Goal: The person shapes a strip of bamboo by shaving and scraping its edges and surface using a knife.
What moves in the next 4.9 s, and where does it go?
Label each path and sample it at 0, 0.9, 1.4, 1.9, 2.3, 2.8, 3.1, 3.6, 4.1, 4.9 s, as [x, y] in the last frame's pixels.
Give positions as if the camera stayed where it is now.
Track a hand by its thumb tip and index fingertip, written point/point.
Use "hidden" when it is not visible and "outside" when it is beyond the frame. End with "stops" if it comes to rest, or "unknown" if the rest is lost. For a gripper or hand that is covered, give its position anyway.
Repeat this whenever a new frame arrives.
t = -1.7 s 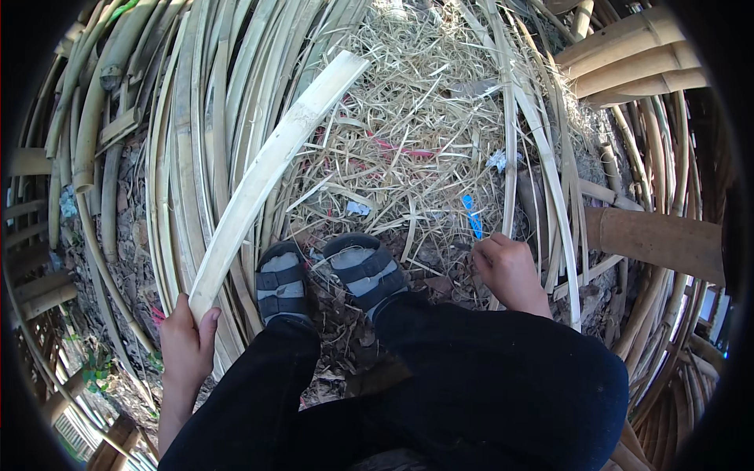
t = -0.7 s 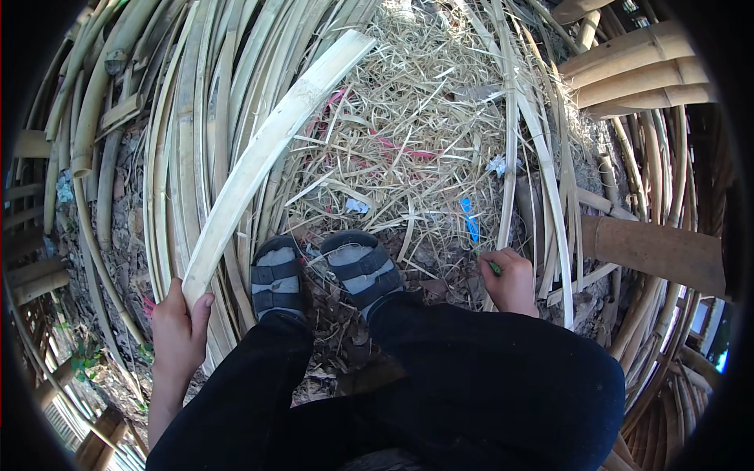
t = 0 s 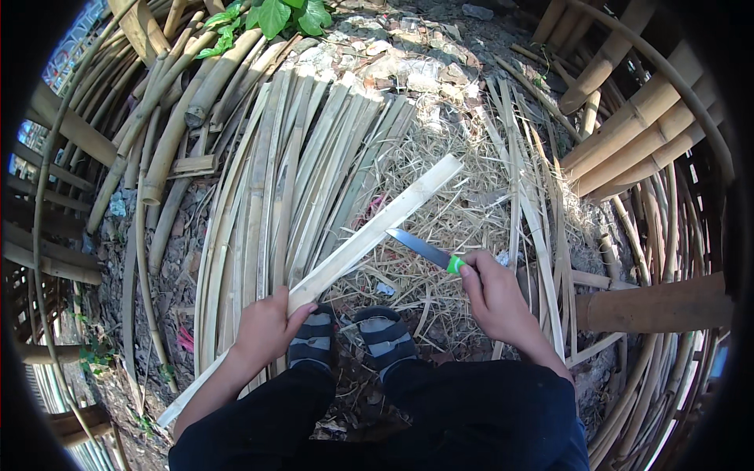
long flat bamboo strip: [324, 277] [299, 299] [284, 302] [301, 299] [296, 301] [258, 330] [222, 318] [175, 249] [118, 237] [326, 222]
green-handled knife: [445, 259] [440, 291] [436, 294] [431, 297] [452, 295] [456, 314] [472, 297] [443, 288] [439, 276] [426, 273]
left hand: [311, 306]/[284, 307] [377, 312]/[358, 280] [203, 301]/[191, 311] [212, 292]/[217, 295] [164, 305]/[182, 295] [117, 327]/[134, 319] [117, 342]/[139, 290] [179, 315]/[203, 239] [49, 192]/[62, 166] [310, 236]/[319, 249]
right hand: [468, 269]/[468, 264] [442, 298]/[450, 274] [440, 300]/[446, 281] [440, 304]/[449, 282] [442, 294]/[468, 272] [444, 291]/[472, 277] [463, 285]/[478, 267] [426, 284]/[429, 286] [419, 278]/[416, 271] [434, 269]/[418, 283]

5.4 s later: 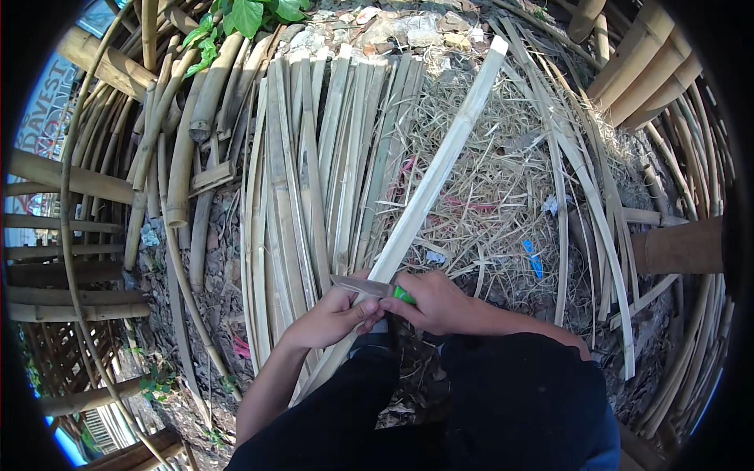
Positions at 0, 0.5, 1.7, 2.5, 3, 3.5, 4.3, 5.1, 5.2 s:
long flat bamboo strip: [395, 250] [400, 261] [423, 290] [397, 284] [413, 293] [401, 296] [421, 292] [380, 273] [390, 277]
green-handled knife: [383, 290] [389, 311] [405, 321] [386, 324] [393, 331] [418, 300] [391, 330] [387, 328] [380, 330]
left hand: [378, 297]/[388, 291] [372, 302]/[384, 311] [390, 336]/[394, 340] [373, 296]/[378, 320] [379, 325]/[385, 337] [355, 336]/[356, 356] [374, 338]/[371, 347] [346, 314]/[349, 331] [357, 317]/[362, 331]
right hand: [387, 302]/[401, 291] [385, 317]/[393, 341] [410, 324]/[433, 349] [384, 327]/[403, 353] [395, 332]/[427, 356] [418, 302]/[436, 334] [397, 331]/[423, 357] [389, 334]/[405, 356] [379, 335]/[393, 359]

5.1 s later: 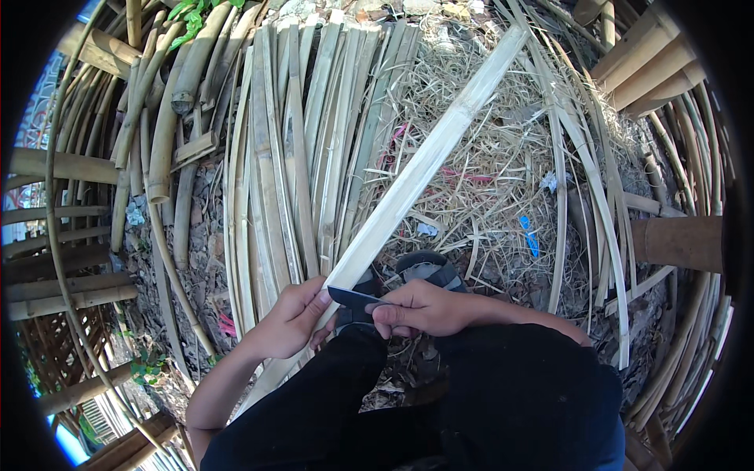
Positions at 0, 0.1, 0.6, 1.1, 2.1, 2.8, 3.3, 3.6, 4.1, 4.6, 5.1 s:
long flat bamboo strip: [368, 245] [379, 250] [400, 261] [398, 261] [392, 254] [410, 261] [377, 264] [373, 268] [407, 263] [367, 264] [398, 256]
green-handled knife: [375, 306] [367, 308] [381, 305] [386, 302] [373, 302] [385, 308] [432, 249] [413, 271] [380, 309] [446, 235] [374, 301]
left hand: [331, 290]/[334, 308] [342, 293]/[347, 308] [345, 310]/[340, 326] [342, 313]/[332, 331] [343, 301]/[336, 312] [346, 315]/[336, 325] [316, 321]/[306, 336] [314, 328]/[304, 343] [336, 327]/[323, 337] [306, 338]/[298, 351] [331, 323]/[320, 333]
right hand: [376, 313]/[394, 336] [366, 314]/[381, 340] [385, 311]/[399, 338] [391, 300]/[402, 329] [376, 301]/[396, 332] [389, 305]/[410, 334] [434, 248]/[436, 287] [425, 257]/[430, 296] [384, 309]/[408, 338] [435, 250]/[442, 286] [376, 300]/[405, 331]

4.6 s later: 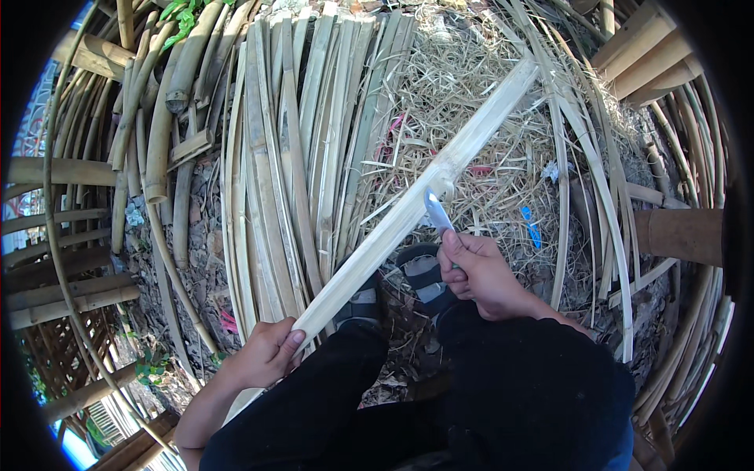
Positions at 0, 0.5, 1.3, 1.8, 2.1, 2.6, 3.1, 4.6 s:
long flat bamboo strip: [365, 259] [396, 251] [391, 262] [355, 285] [381, 240] [412, 250] [406, 245] [412, 245]
green-handled knife: [445, 228] [372, 298] [402, 287] [444, 240] [388, 286] [373, 308] stops
left hand: [305, 337]/[297, 350] [329, 320]/[318, 331] [317, 330]/[302, 333] [299, 340]/[285, 347] [344, 303]/[335, 286] [374, 318]/[378, 292] [370, 307]/[374, 302] [372, 311]/[375, 317]
right hand: [434, 244]/[442, 281] [374, 297]/[404, 328] [405, 286]/[421, 316] [461, 234]/[460, 270] [383, 292]/[387, 313] [374, 306]/[395, 336] [372, 307]/[394, 338] [375, 317]/[394, 340]

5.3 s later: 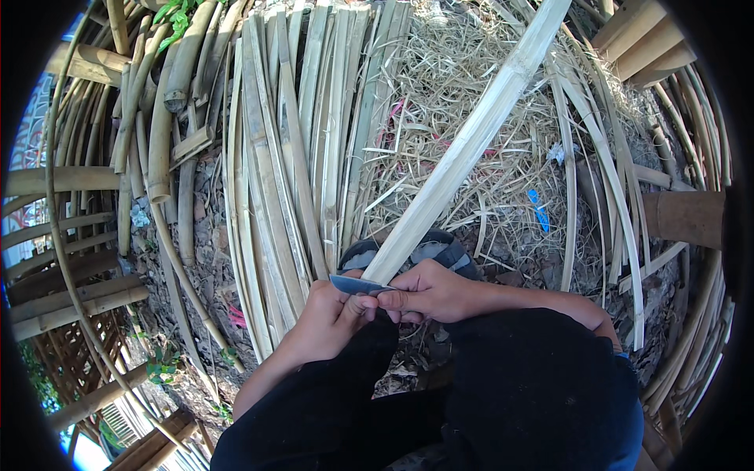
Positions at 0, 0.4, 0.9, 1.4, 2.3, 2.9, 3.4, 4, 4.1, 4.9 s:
long flat bamboo strip: [412, 226] [410, 225] [409, 223] [423, 228] [418, 227] [432, 228] [383, 236] [411, 223] [401, 219] [429, 229]
green-handled knife: [377, 291] [377, 284] [380, 282] [384, 297] [380, 302] [383, 299] [454, 218] [374, 288] [384, 271] [372, 305]
left hand: [375, 294]/[380, 299] [375, 291]/[374, 304] [378, 287]/[371, 313] [374, 299]/[374, 312] [361, 284]/[371, 308] [364, 297]/[372, 311] [316, 298]/[322, 324] [370, 305]/[373, 300] [363, 306]/[366, 302] [370, 327]/[372, 306]
right hand: [382, 300]/[395, 321] [381, 294]/[401, 318] [386, 295]/[405, 316] [387, 305]/[413, 328] [388, 306]/[417, 328] [391, 299]/[410, 320] [451, 223]/[457, 265] [378, 290]/[401, 318] [387, 278]/[408, 308] [378, 308]/[406, 328]

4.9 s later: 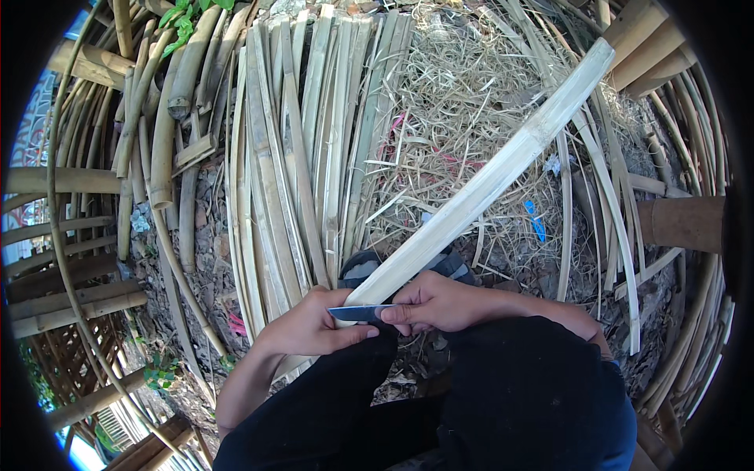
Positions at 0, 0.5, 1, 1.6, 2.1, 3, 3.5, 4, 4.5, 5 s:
long flat bamboo strip: [430, 240] [435, 246] [397, 266] [388, 230] [388, 225] [394, 218] [401, 218] [395, 204] [404, 205] [401, 183]
green-handled knife: [376, 313] [386, 316] [450, 222] [386, 275] [398, 247] [371, 291] [384, 282] [419, 230] [418, 232] [468, 157]
left hand: [373, 334]/[375, 314] [361, 341]/[365, 320] [335, 355]/[322, 348] [357, 300]/[366, 291] [350, 255]/[377, 269] [355, 264]/[371, 288] [363, 271]/[379, 292] [345, 281]/[361, 302] [349, 290]/[357, 309] [340, 287]/[354, 308]
right hand: [382, 315]/[408, 335] [393, 312]/[413, 331] [437, 248]/[443, 284] [385, 283]/[396, 303] [401, 250]/[396, 276] [367, 307]/[396, 281] [380, 300]/[410, 271] [407, 249]/[434, 247] [411, 245]/[444, 234] [466, 168]/[472, 192]

